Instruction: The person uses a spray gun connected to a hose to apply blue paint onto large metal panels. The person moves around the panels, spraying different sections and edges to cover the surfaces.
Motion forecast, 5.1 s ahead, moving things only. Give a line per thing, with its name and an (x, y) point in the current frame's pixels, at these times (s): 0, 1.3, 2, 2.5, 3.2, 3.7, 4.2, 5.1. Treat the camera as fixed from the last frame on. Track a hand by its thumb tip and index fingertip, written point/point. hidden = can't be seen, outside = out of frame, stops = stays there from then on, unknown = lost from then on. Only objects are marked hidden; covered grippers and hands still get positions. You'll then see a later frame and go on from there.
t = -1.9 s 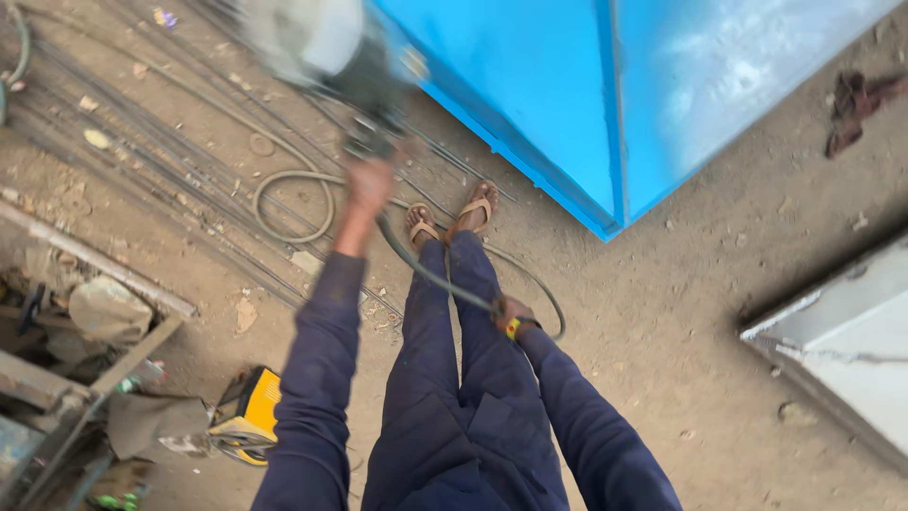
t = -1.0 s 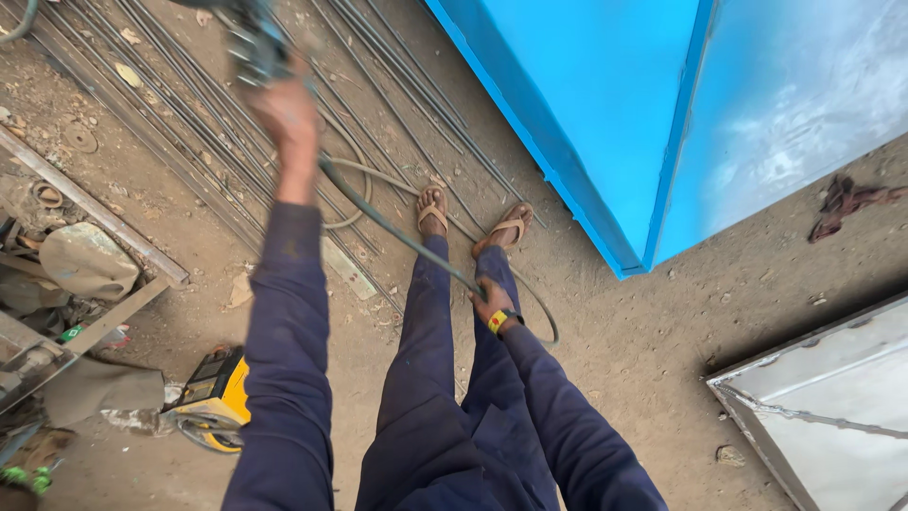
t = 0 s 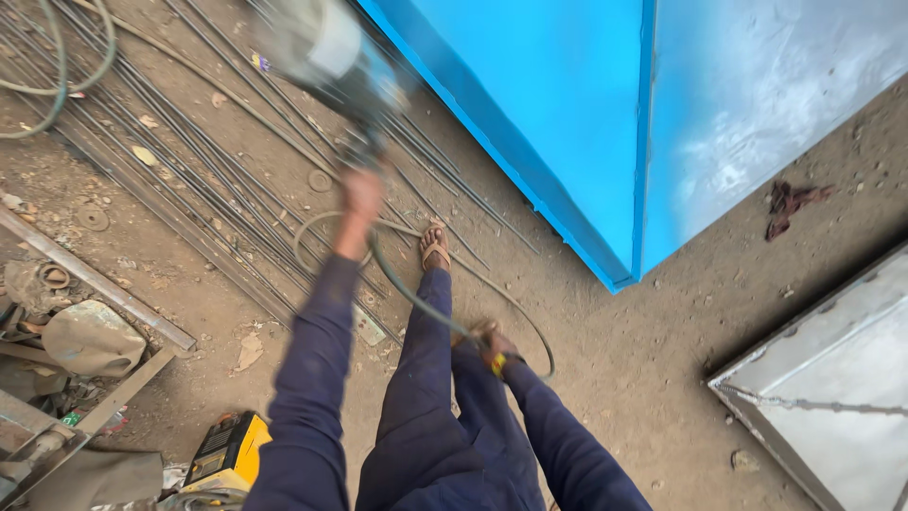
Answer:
paint spray gun with metal cup: (335, 68) outside outside outside outside outside outside outside
long gray-green air hose: (461, 329) outside outside outside outside outside outside (704, 497)
left hand: (369, 151)/(353, 142) outside outside outside outside outside outside outside
right hand: (471, 343)/(477, 334) outside outside outside outside outside outside outside/(737, 509)

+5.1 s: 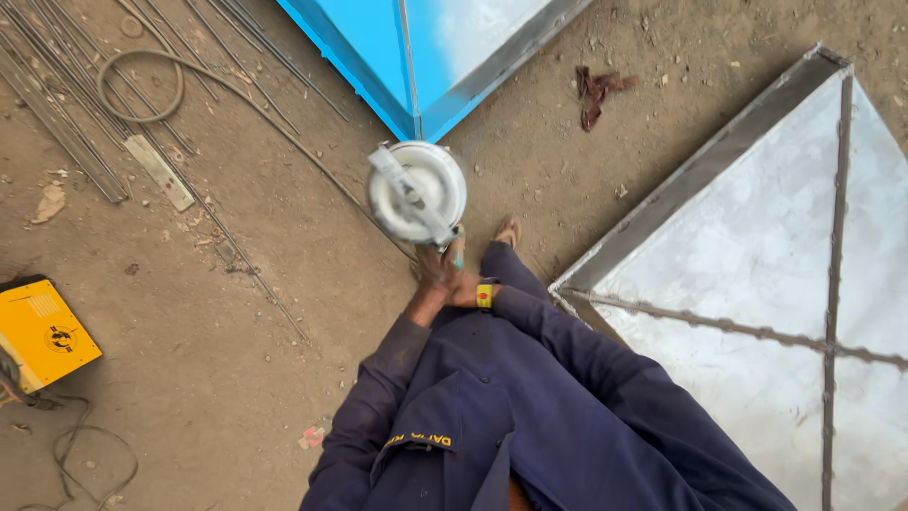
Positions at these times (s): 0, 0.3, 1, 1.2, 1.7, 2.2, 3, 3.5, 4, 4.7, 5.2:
paint spray gun with metal cup: (418, 196) (362, 175) (177, 366) outside outside outside outside outside outside outside (238, 411)
long gray-green air hose: (372, 220) (456, 236) (441, 272) (403, 304) (359, 427) outside outside outside outside (452, 412) (487, 275)
left hand: (460, 241)/(456, 225) (439, 179)/(439, 170) (337, 276)/(295, 262) (256, 388)/(209, 380) outside outside outside outside outside outside (389, 341)/(335, 333)
right hand: (438, 312)/(436, 266) (470, 272)/(463, 260) (442, 274)/(441, 261) (392, 292)/(398, 281) (358, 433)/(364, 418) outside outside outside outside (457, 419)/(466, 409) (484, 281)/(494, 284)

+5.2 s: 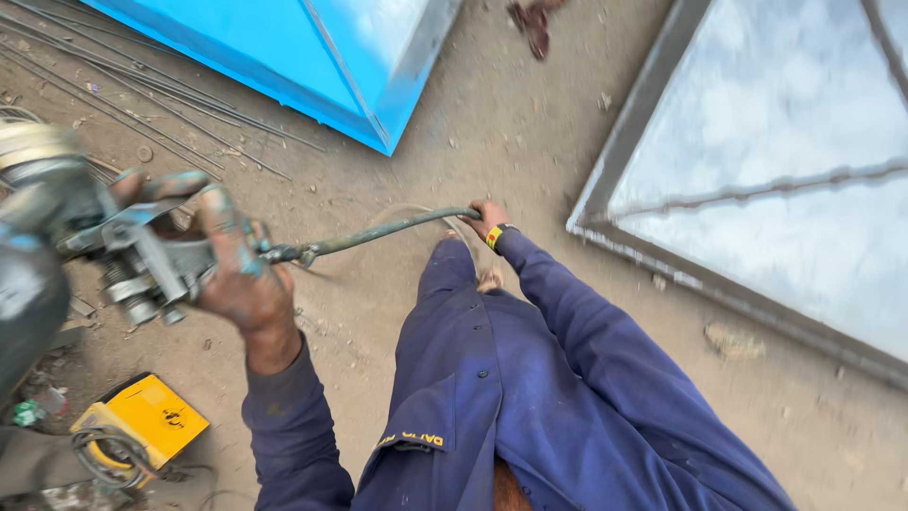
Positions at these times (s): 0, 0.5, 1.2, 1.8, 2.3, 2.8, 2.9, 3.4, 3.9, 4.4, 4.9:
paint spray gun with metal cup: (57, 248) outside outside outside outside (378, 13) (397, 32) outside (454, 28) outside (521, 94)
long gray-green air hose: (461, 212) (492, 65) outside outside outside (527, 7) (537, 9) outside outside (508, 98) outside
left hand: (221, 194)/(143, 182) outside outside outside outside outside/(401, 6) outside/(426, 20) outside outside/(463, 4) outside (530, 37)/(518, 52)
right hand: (460, 217)/(473, 218) (505, 47)/(511, 43) outside outside outside outside outside outside outside outside outside

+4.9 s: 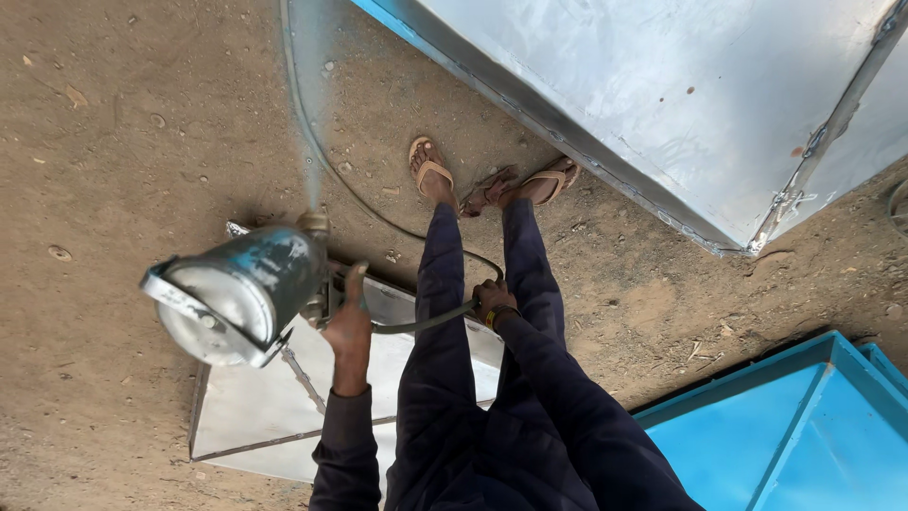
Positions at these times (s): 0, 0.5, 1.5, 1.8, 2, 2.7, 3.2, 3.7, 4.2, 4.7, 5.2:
paint spray gun with metal cup: (253, 287) (620, 209) (584, 219) (572, 247) (573, 32) (587, 274) outside (511, 277) (543, 170) (541, 322) (636, 135)
long gray-green air hose: (457, 312) (405, 226) (487, 288) (401, 159) (492, 252) (437, 205) (466, 250) (382, 160) (429, 297) (426, 328) (453, 288)
left hand: (359, 283)/(341, 266) (457, 171)/(445, 134) (608, 242)/(599, 205) (591, 236)/(578, 208) (631, 147)/(609, 121) (586, 232)/(584, 211) (555, 120)/(557, 90) (517, 284)/(515, 262) (545, 258)/(549, 242) (528, 355)/(534, 339) (622, 231)/(618, 199)
right hand: (473, 307)/(476, 296) (495, 279)/(501, 270) (487, 293)/(488, 287) (484, 301)/(486, 292) (497, 271)/(503, 259) (475, 284)/(479, 273) (467, 269)/(476, 260) (423, 302)/(429, 295) (430, 307)/(432, 307) (429, 337)/(432, 331) (454, 313)/(463, 299)

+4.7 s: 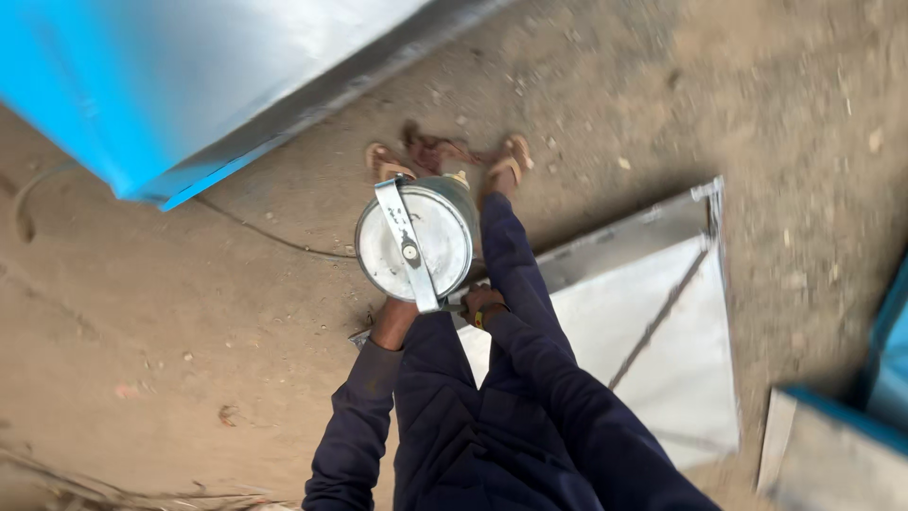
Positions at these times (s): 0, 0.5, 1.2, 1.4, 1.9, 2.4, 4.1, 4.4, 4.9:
paint spray gun with metal cup: (418, 241) (113, 120) (292, 216) (99, 159) (96, 161) outside (145, 342) (164, 298) (235, 307)
long gray-green air hose: (454, 307) (420, 264) (393, 304) (374, 280) (368, 288) (385, 281) (406, 326) (407, 332) (420, 337)
left hand: (439, 277)/(432, 259) (253, 150)/(224, 137) (280, 250)/(269, 224) (179, 201)/(174, 182) (184, 203)/(167, 187) (152, 222)/(108, 222) (252, 317)/(234, 297) (251, 307)/(249, 297) (284, 338)/(288, 310)
right hand: (460, 312)/(466, 303) (437, 282)/(443, 262) (409, 308)/(415, 294) (387, 294)/(393, 272) (372, 292)/(385, 272) (394, 289)/(402, 276) (426, 327)/(428, 317) (422, 332)/(426, 320) (437, 332)/(436, 322)

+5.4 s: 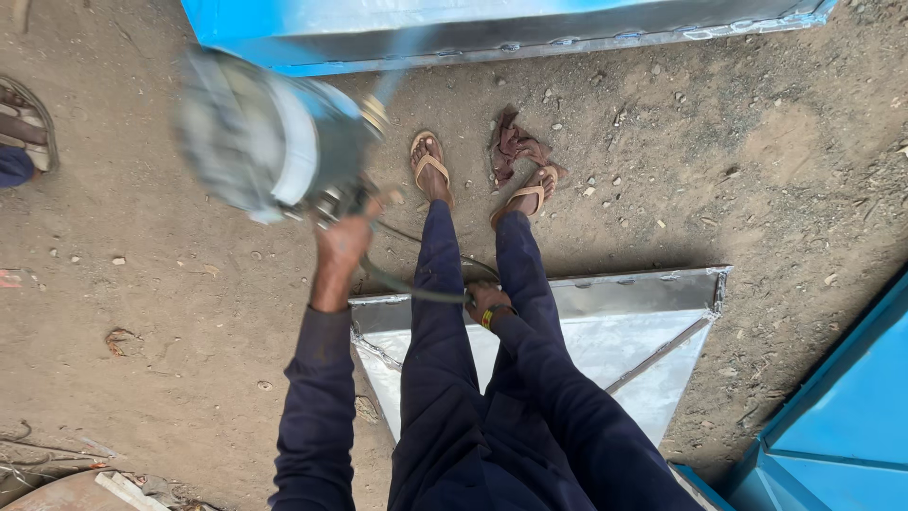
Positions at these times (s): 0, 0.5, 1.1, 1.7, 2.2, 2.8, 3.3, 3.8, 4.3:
paint spray gun with metal cup: (284, 142) (352, 222) (261, 210) (245, 202) (503, 250) (377, 275) (366, 299) (432, 275) (401, 305)
long gray-green air hose: (451, 298) (463, 326) (465, 307) (465, 304) (503, 332) (508, 330) (505, 329) (519, 335) (513, 334)
left hand: (370, 192)/(364, 184) (419, 261)/(413, 241) (355, 229)/(346, 215) (346, 223)/(335, 208) (492, 285)/(472, 261) (441, 292)/(431, 273) (411, 318)/(425, 280) (462, 297)/(456, 277) (425, 318)/(435, 291)
right hand: (465, 303)/(470, 293) (484, 326)/(483, 315) (480, 312)/(484, 301) (483, 308)/(484, 297) (518, 333)/(518, 325) (523, 331)/(524, 318) (523, 326)/(522, 320) (534, 330)/(533, 326) (528, 347)/(529, 327)

